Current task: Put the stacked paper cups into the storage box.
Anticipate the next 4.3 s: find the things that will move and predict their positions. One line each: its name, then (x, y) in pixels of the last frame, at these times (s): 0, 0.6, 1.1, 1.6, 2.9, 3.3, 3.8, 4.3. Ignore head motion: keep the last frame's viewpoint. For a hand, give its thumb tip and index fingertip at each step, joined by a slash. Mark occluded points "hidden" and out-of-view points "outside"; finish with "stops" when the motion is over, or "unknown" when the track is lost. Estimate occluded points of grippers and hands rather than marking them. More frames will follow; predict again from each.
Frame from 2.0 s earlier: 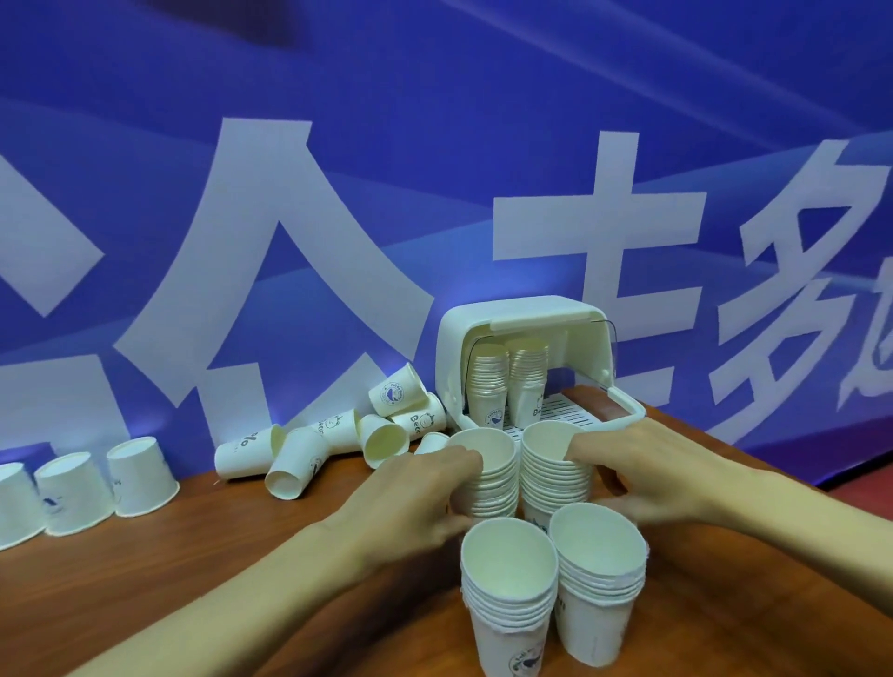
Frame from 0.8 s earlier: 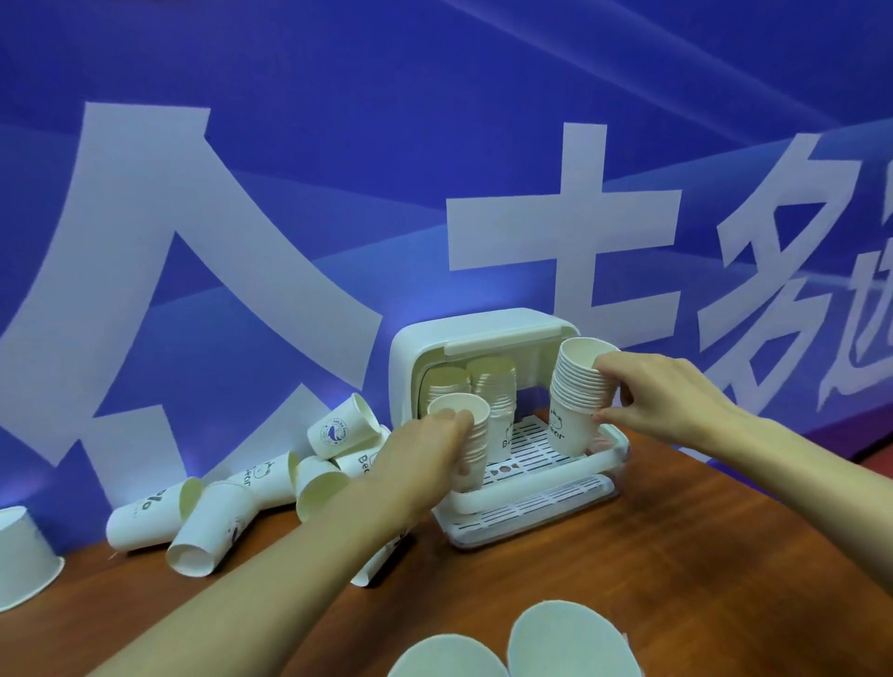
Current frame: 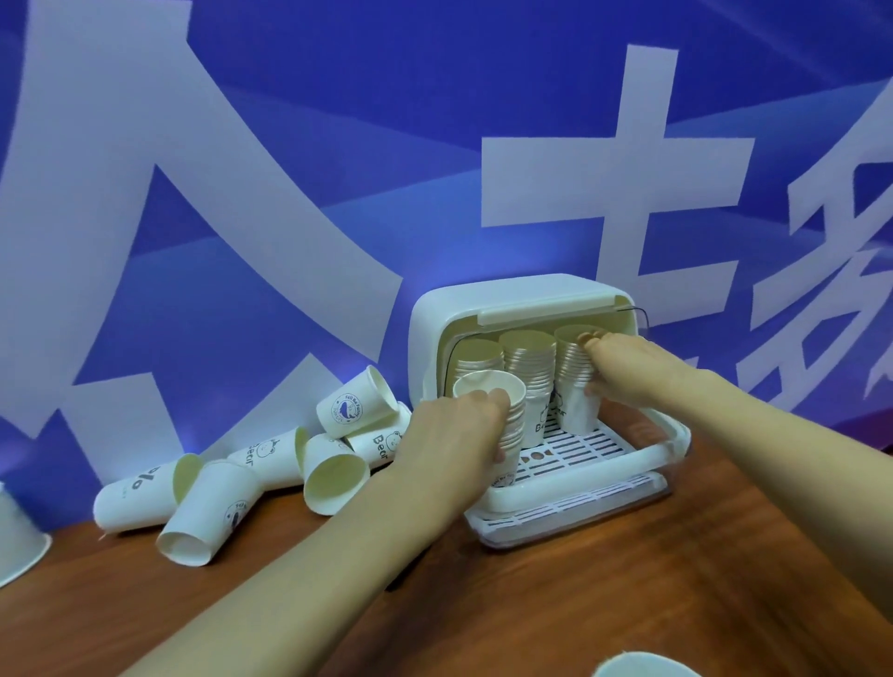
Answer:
paper cup stack with whale logo: outside outside outside outside (249, 653) stops
paper cup stack with HI print: (645, 667) (645, 667) (547, 646) (455, 627) (371, 595) stops
paper cup with whale logo: (209, 512) (209, 512) (209, 512) (209, 512) (209, 512) (210, 516) (164, 471) outside
paper cup with percent sign: (385, 547) (385, 547) (385, 547) (385, 547) (385, 547) (370, 503) (256, 448) (201, 468)
left hand: (500, 434)/(494, 417) (488, 429)/(493, 379) unknown
right hand: (587, 385)/(578, 353) (610, 363)/(590, 336) unknown

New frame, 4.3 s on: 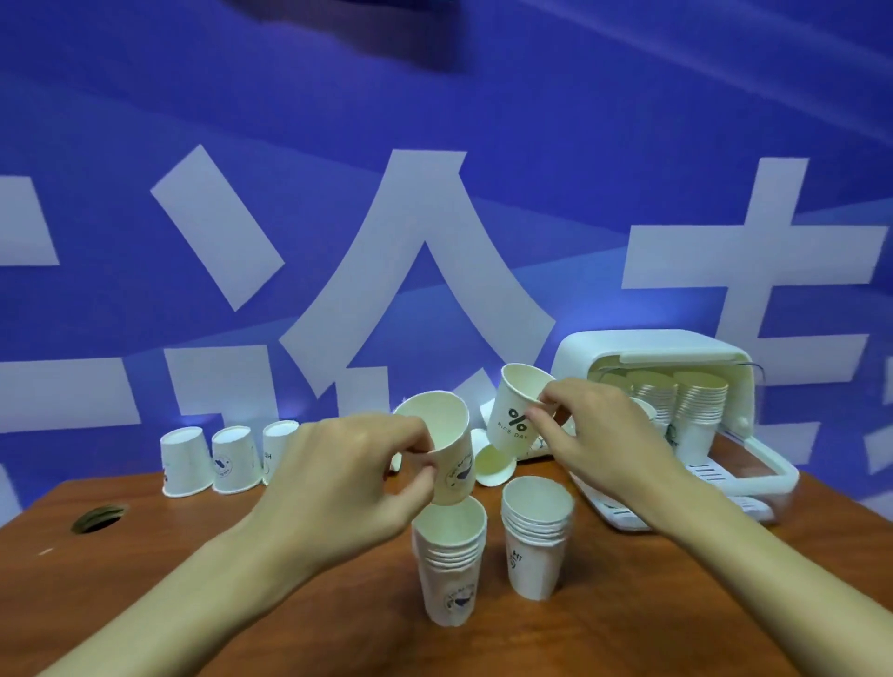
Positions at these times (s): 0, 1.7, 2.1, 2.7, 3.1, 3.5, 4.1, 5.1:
paper cup with percent sign: (366, 446) (366, 446) (361, 445) (356, 443) (427, 420) (463, 468) (464, 495) hidden
paper cup with whale logo: (511, 407) (511, 407) (504, 409) (494, 391) (511, 396) (545, 444) (540, 458) (526, 493)
right hand: (530, 408)/(545, 421) (538, 422)/(540, 425) (495, 422)/(523, 381) (500, 398)/(510, 401) (525, 400)/(533, 412) (569, 447)/(584, 458) (546, 455)/(565, 477) (527, 514)/(557, 538)

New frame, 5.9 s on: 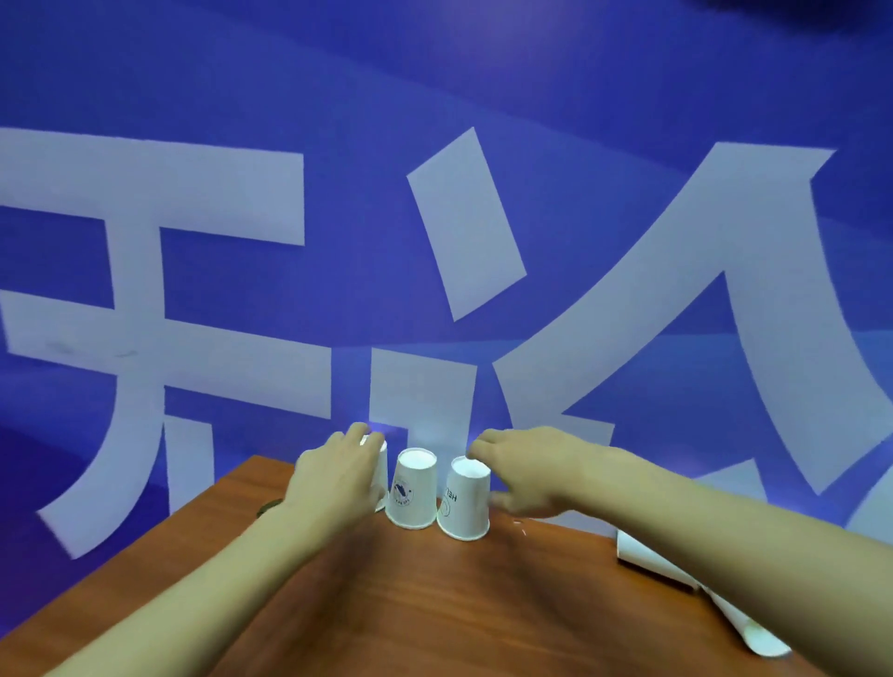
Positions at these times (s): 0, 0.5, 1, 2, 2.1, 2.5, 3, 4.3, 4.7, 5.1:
paper cup with blue logo: (373, 472) (365, 486) (356, 534) (456, 538) (515, 533) outside outside hidden hidden hidden
paper cup with whale logo: (413, 487) (417, 495) (419, 540) (526, 546) (587, 538) outside outside hidden hidden hidden
paper cup with bear print: (656, 558) (656, 558) (656, 558) (656, 558) (656, 558) (656, 558) (656, 558) (656, 558) (656, 558) (686, 559)
paper cup with HELLO smiley: (751, 624) (751, 624) (751, 624) (751, 624) (751, 624) (751, 624) (751, 624) (751, 624) (751, 624) (764, 606)
left hand: (378, 479)/(380, 441) (380, 476)/(355, 454) (365, 512)/(351, 455) (488, 545)/(459, 535) (545, 542)/(515, 537) outside outside outside outside (680, 559)/(733, 532)
right hand: (486, 488)/(473, 456) (406, 475)/(408, 447) (383, 512)/(404, 477) (534, 549)/(545, 543) (600, 540)/(612, 536) outside outside outside outside (772, 596)/(755, 572)

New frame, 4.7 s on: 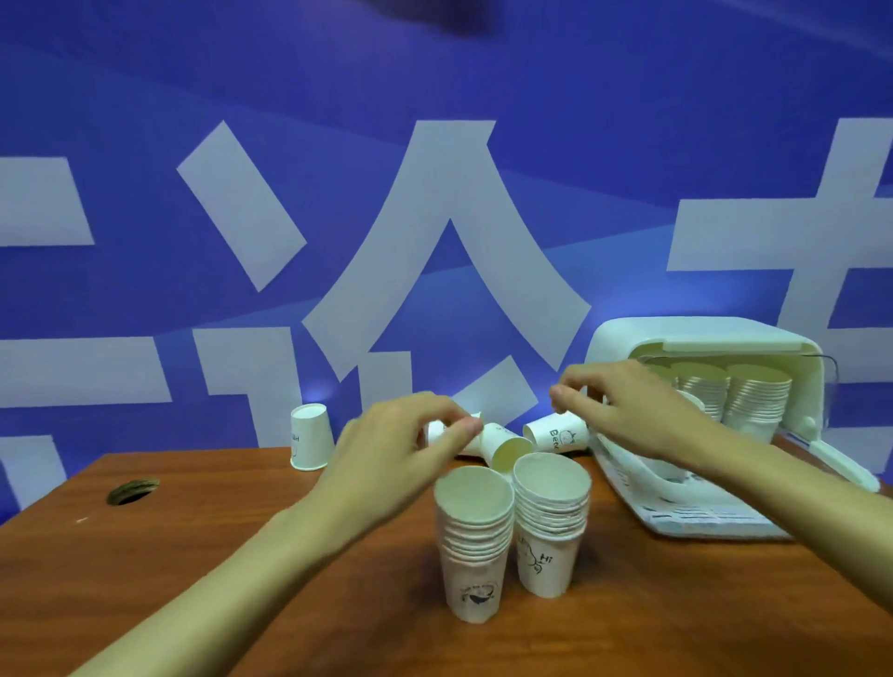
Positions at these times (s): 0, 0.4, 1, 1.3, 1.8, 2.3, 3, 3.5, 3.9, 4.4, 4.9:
paper cup with bear print: (458, 436) (470, 434) (457, 441) (459, 443) (477, 388) (482, 479) (480, 494) hidden hidden hidden hidden
paper cup with HELLO smiley: (505, 448) (504, 450) (514, 458) (511, 450) (544, 371) (575, 445) (544, 477) hidden hidden hidden hidden
left hand: (478, 423)/(473, 425) (455, 435)/(490, 408) (464, 438)/(449, 434) (463, 436)/(452, 432) (472, 377)/(459, 375) (490, 480)/(461, 475) (488, 506)/(465, 524) (488, 507)/(455, 530) (494, 504)/(470, 511) (347, 424)/(336, 418) (326, 431)/(309, 416)
right hand: (553, 389)/(563, 409) (512, 442)/(507, 432) (531, 412)/(516, 407) (539, 446)/(531, 448) (562, 353)/(579, 372) (579, 429)/(608, 446) (540, 480)/(566, 517) (544, 480)/(568, 521) (539, 481)/(582, 515) (547, 384)/(550, 392) (522, 428)/(556, 420)

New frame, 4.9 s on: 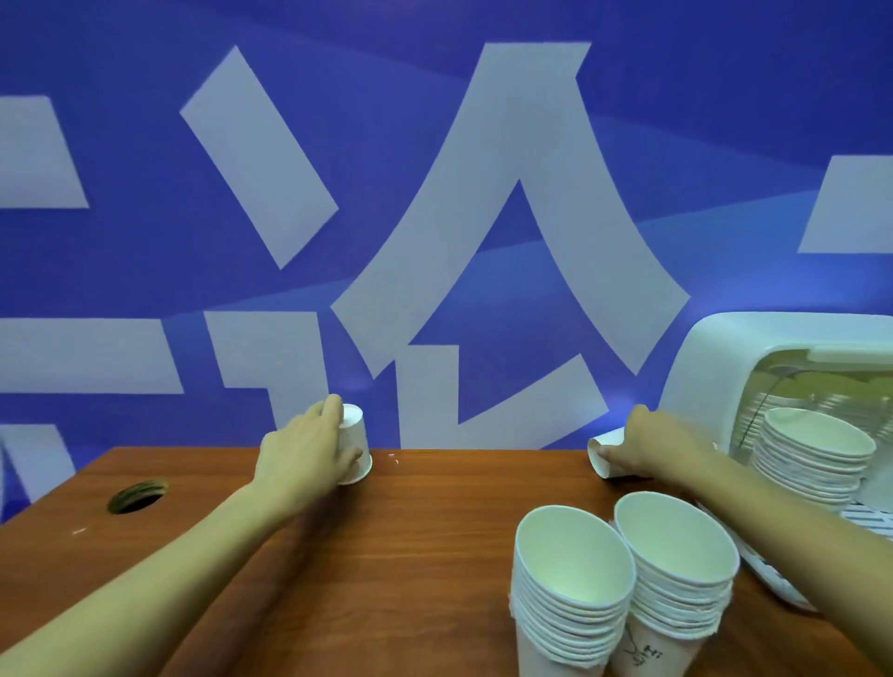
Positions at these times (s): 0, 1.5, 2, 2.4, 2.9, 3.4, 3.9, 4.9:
paper cup stack with whale logo: (569, 600) (569, 600) (569, 600) (569, 600) (569, 600) (560, 608) (566, 617) outside
paper cup stack with HI print: (670, 586) (670, 586) (670, 586) (670, 586) (670, 586) (656, 594) (651, 591) outside
paper cup with HI print: (350, 444) (529, 473) (523, 398) (630, 489) (586, 578) hidden hidden hidden
paper cup with bear print: (617, 452) (581, 488) (643, 400) (705, 448) (717, 495) (678, 551) hidden hidden
left hand: (357, 438)/(338, 420) (540, 463)/(531, 428) (520, 383)/(505, 385) (626, 468)/(602, 455) (599, 591)/(539, 611) (596, 577)/(527, 593) (594, 577)/(529, 605) outside
right hand: (594, 444)/(635, 436) (587, 471)/(593, 481) (668, 400)/(655, 408) (723, 431)/(718, 449) (735, 465)/(732, 493) (669, 554)/(716, 624) (672, 555)/(743, 630) outside

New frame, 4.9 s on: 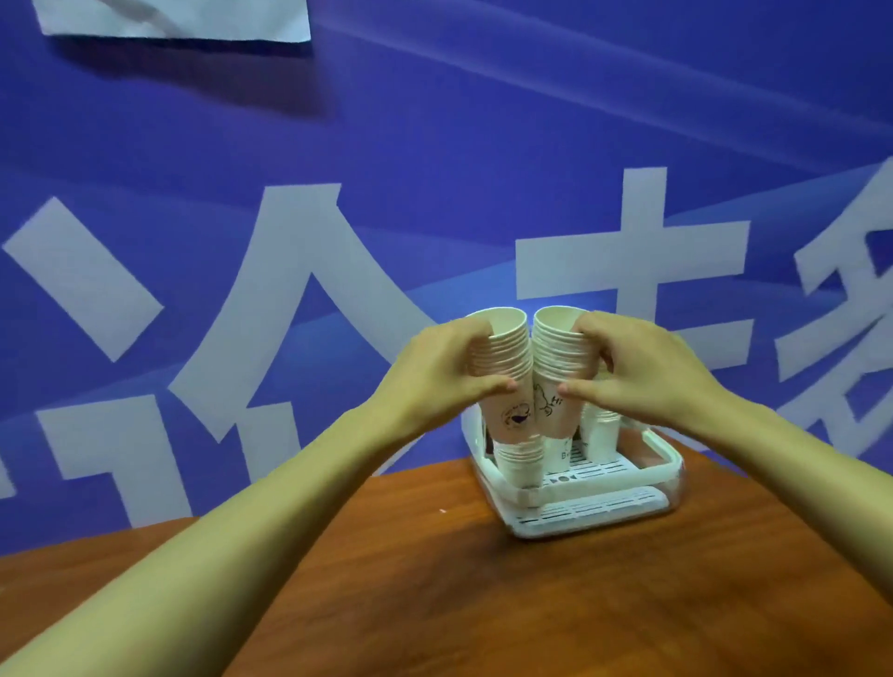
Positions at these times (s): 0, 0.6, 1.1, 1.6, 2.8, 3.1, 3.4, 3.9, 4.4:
paper cup stack with whale logo: (504, 374) (585, 428) (582, 436) (574, 440) stops
paper cup stack with HI print: (562, 371) (633, 424) (617, 434) stops
clear storage box lid with white handle: (564, 362) (564, 362) (564, 362) (564, 362) (564, 362) (564, 362) (558, 359) (559, 367) (574, 401)
left hand: (519, 384)/(511, 348) (585, 419)/(586, 418) (595, 443)/(574, 436) (587, 399)/(576, 383) (554, 453)/(544, 424) (560, 419)/(543, 397) (535, 360)/(525, 358) (544, 373)/(531, 365) (548, 429)/(554, 429)
right hand: (558, 392)/(584, 358) (638, 434)/(654, 417) (616, 439)/(628, 426) (624, 426)/(618, 398) (582, 438)/(618, 418) (601, 391)/(621, 383) (589, 356)/(583, 352) (595, 364)/(587, 361) (625, 422)/(617, 419)

